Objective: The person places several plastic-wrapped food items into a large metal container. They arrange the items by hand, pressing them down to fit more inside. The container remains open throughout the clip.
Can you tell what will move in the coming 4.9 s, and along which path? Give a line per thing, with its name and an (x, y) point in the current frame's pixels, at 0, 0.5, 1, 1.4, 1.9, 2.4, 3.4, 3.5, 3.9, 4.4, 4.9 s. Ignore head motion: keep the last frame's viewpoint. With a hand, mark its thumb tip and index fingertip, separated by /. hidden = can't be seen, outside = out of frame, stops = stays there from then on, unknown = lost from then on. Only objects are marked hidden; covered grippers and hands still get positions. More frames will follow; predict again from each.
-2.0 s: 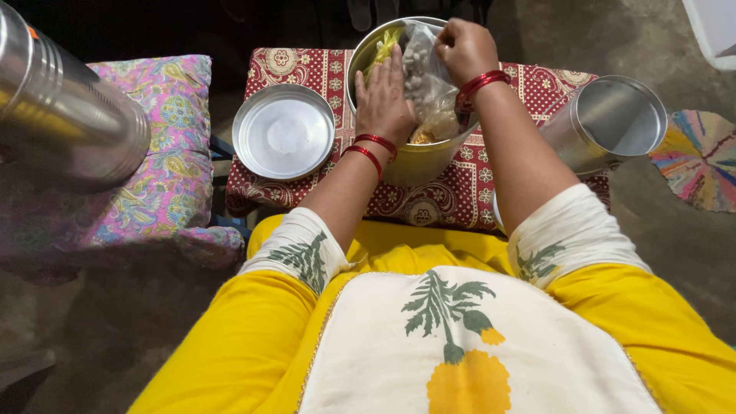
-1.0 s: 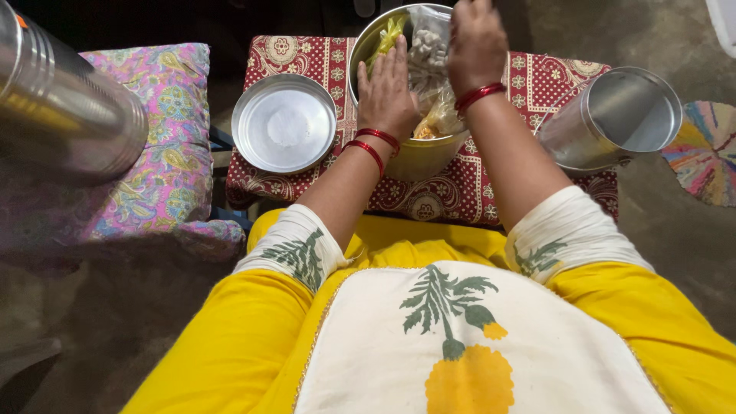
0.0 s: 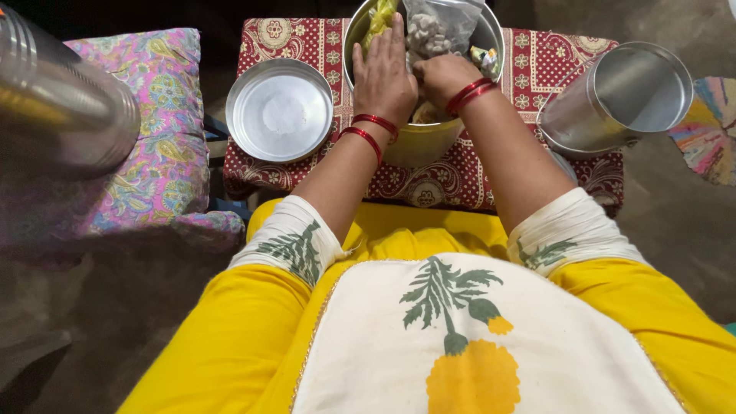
clear zip bag of grey-white pieces: (432, 29) (417, 34) (430, 14) (420, 14) (431, 27) stops
knotted yellow plastic bag: (378, 22) (379, 18) (380, 17) (378, 19) (379, 17) (378, 18) (391, 24) stops
dark printed snack packet: (485, 62) (485, 62) (485, 62) (485, 62) (466, 82) (415, 98) (408, 101) stops
left hand: (401, 72)/(392, 12) (403, 71)/(392, 13) (401, 76)/(390, 14) (399, 74)/(390, 17) (400, 64)/(388, 10) (397, 68)/(386, 12) (383, 41)/(382, 24) (383, 41)/(385, 33) (367, 41)/(374, 45) (387, 51)/(381, 46) (367, 32)/(360, 36)
right hand: (421, 89)/(420, 80) (432, 39)/(416, 5) (415, 70)/(402, 23) (423, 49)/(409, 18) (488, 59)/(476, 43) (421, 69)/(408, 55) (443, 61)/(435, 56) (436, 66)/(434, 63) stops

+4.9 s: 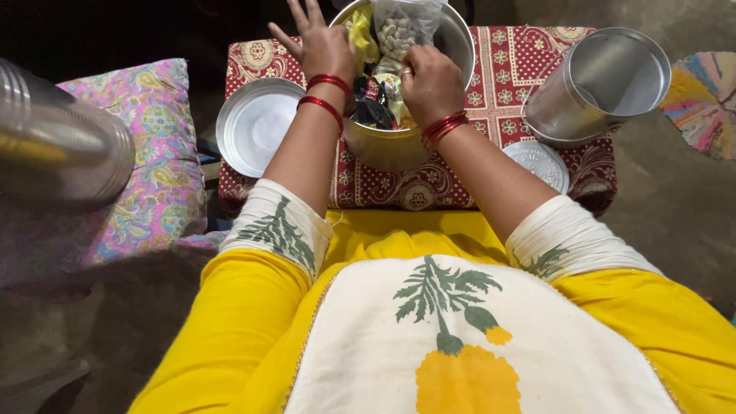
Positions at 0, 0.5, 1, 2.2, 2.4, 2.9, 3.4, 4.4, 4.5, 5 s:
clear bag of tan and orange food: (397, 102) (399, 101) (402, 100) (407, 93) (409, 85) (421, 72) stops
left hand: (345, 41)/(340, 45) (349, 55)/(356, 28) (389, 66)/(377, 37) (401, 70)/(383, 39) (401, 66)/(385, 31) (410, 60)/(393, 24) (407, 69)/(394, 31) (402, 79)/(388, 41) stops
right hand: (408, 69)/(409, 66) (409, 66)/(411, 63) (408, 67)/(410, 63) (405, 67)/(413, 40) (406, 62)/(414, 32) (410, 57)/(421, 25) (406, 68)/(419, 34) (408, 77)/(420, 46) stops

